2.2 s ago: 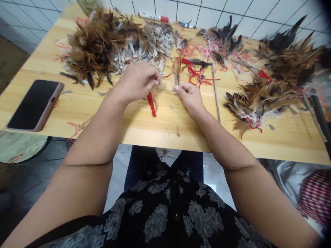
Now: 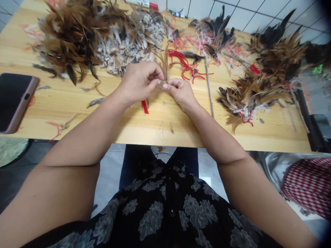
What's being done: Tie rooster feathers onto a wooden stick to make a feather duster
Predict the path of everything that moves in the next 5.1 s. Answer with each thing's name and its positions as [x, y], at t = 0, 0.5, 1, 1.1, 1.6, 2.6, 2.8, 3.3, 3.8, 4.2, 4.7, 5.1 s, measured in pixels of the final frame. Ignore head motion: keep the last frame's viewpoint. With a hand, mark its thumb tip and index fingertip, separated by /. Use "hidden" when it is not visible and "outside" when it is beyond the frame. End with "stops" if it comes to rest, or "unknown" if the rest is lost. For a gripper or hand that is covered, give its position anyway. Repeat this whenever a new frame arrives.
small bunch of brown feathers: [165, 70] [171, 66] [167, 69] [165, 68] [160, 65] [174, 62] [173, 63] [169, 65] [167, 68] [170, 66] [174, 64] [174, 63]
left hand: [159, 84]/[159, 80] [162, 73]/[153, 72] [173, 81]/[159, 82] [174, 80]/[159, 82] [169, 77]/[157, 79] [127, 69]/[113, 69] [130, 70]/[115, 70] [160, 73]/[150, 74] [170, 79]/[159, 78] [164, 70]/[154, 69] [149, 75]/[139, 75] [143, 86]/[141, 84]
right hand: [152, 80]/[166, 90] [155, 74]/[170, 87] [151, 83]/[166, 90] [150, 84]/[165, 91] [153, 80]/[162, 87] [163, 70]/[171, 83] [162, 72]/[170, 84] [158, 75]/[166, 86] [153, 77]/[165, 88] [154, 73]/[168, 86] [161, 68]/[171, 84] [160, 72]/[171, 84]

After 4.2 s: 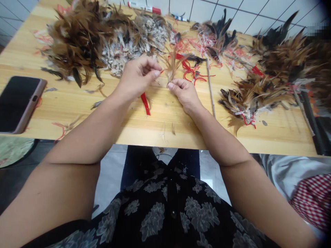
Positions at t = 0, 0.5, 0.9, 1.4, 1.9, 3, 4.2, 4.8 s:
small bunch of brown feathers: [172, 69] [176, 66] [176, 66] [171, 69] [169, 71] [163, 69] [179, 62] [173, 68]
left hand: [166, 73]/[157, 71] [151, 77]/[142, 77] [145, 88]/[144, 86] [168, 80]/[155, 80] [173, 85]/[159, 81] [170, 82]/[161, 82] [156, 82]/[151, 77] [163, 85]/[157, 81]
right hand: [157, 76]/[170, 88] [163, 70]/[173, 86] [162, 74]/[173, 86] [157, 77]/[170, 88] [155, 81]/[168, 91] [156, 84]/[163, 91] [163, 73]/[173, 85] [161, 76]/[168, 87]

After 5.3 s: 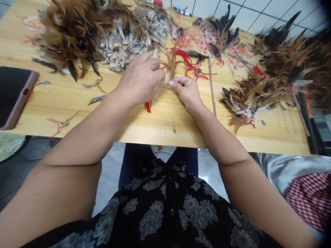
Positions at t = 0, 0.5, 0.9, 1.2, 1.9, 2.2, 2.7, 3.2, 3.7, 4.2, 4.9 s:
small bunch of brown feathers: [171, 68] [172, 68] [173, 66] [173, 67] [164, 62] [170, 65] [175, 61] [179, 60] [176, 62] [177, 61] [185, 57]
short straight bundle of red string: [148, 107] [148, 107] [148, 107] [148, 107] [148, 107] [148, 107] [148, 107] [150, 101] [160, 93] stops
left hand: [167, 81]/[156, 83] [166, 77]/[162, 74] [169, 80]/[164, 82] [179, 80]/[165, 82] [171, 74]/[159, 78] [179, 76]/[163, 80] [156, 72]/[148, 68] [153, 93]/[152, 91] [165, 67]/[151, 67] [176, 78]/[159, 77] [161, 86]/[163, 84]
right hand: [160, 76]/[171, 86] [158, 78]/[171, 88] [159, 75]/[174, 88] [157, 78]/[173, 89] [160, 78]/[166, 85] [154, 81]/[168, 88] [162, 70]/[174, 85] [169, 68]/[173, 84] [163, 70]/[171, 84] [163, 68]/[171, 83] [170, 64]/[172, 80]

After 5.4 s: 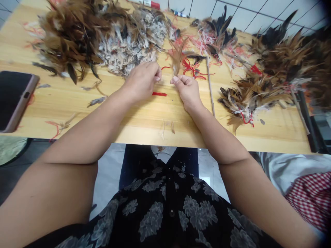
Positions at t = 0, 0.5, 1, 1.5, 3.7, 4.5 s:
small bunch of brown feathers: [177, 61] [173, 64] [173, 64] [171, 66] stops
left hand: [165, 81]/[158, 82] [168, 82]/[163, 81] [169, 76]/[161, 83] [168, 81]/[161, 81] [168, 78]/[163, 80] [165, 71]/[159, 71]
right hand: [166, 71]/[169, 83] [165, 76]/[168, 86] [163, 75]/[168, 86] [161, 75]/[167, 87] [157, 78]/[167, 90] [158, 77]/[167, 88]

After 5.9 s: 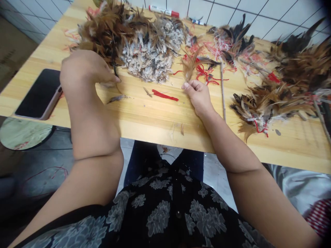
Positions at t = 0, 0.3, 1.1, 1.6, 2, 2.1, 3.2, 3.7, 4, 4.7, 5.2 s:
small bunch of brown feathers: [189, 68] [189, 67] [189, 68] [186, 70] [183, 73] [182, 73] [188, 68] [188, 68] [187, 68] [184, 71] [179, 76]
left hand: [134, 70]/[127, 64] [132, 74]/[132, 73] [159, 67]/[151, 67] [180, 86]/[174, 85] [177, 88]/[175, 89] [176, 88]/[176, 90] [138, 72]/[135, 72] [155, 79]/[148, 78] [159, 72]/[148, 67] [177, 88]/[171, 86] [175, 90]/[175, 90]
right hand: [178, 78]/[183, 90] [178, 78]/[182, 89] [177, 79]/[182, 90] [175, 79]/[180, 90] [170, 82]/[178, 92] [169, 83]/[179, 93] [178, 79]/[181, 90] [177, 78]/[182, 90] [177, 78]/[181, 91] [173, 81]/[179, 92] [168, 90]/[177, 95]

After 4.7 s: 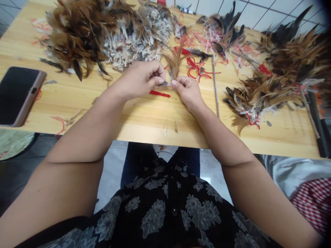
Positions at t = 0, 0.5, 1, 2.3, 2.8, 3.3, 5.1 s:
small bunch of brown feathers: [174, 65] [170, 70] [176, 65] [170, 70] [168, 72] [168, 72] [172, 65]
left hand: [168, 84]/[162, 81] [167, 85]/[166, 86] [130, 65]/[127, 67] [160, 89]/[159, 87] [164, 89]/[160, 88] [168, 91]/[162, 89] [174, 84]/[172, 85]
right hand: [163, 76]/[171, 87] [159, 86]/[169, 91] [166, 75]/[174, 87] [158, 82]/[172, 91] [158, 87]/[171, 92] [156, 88]/[170, 92] [164, 86]/[172, 92]

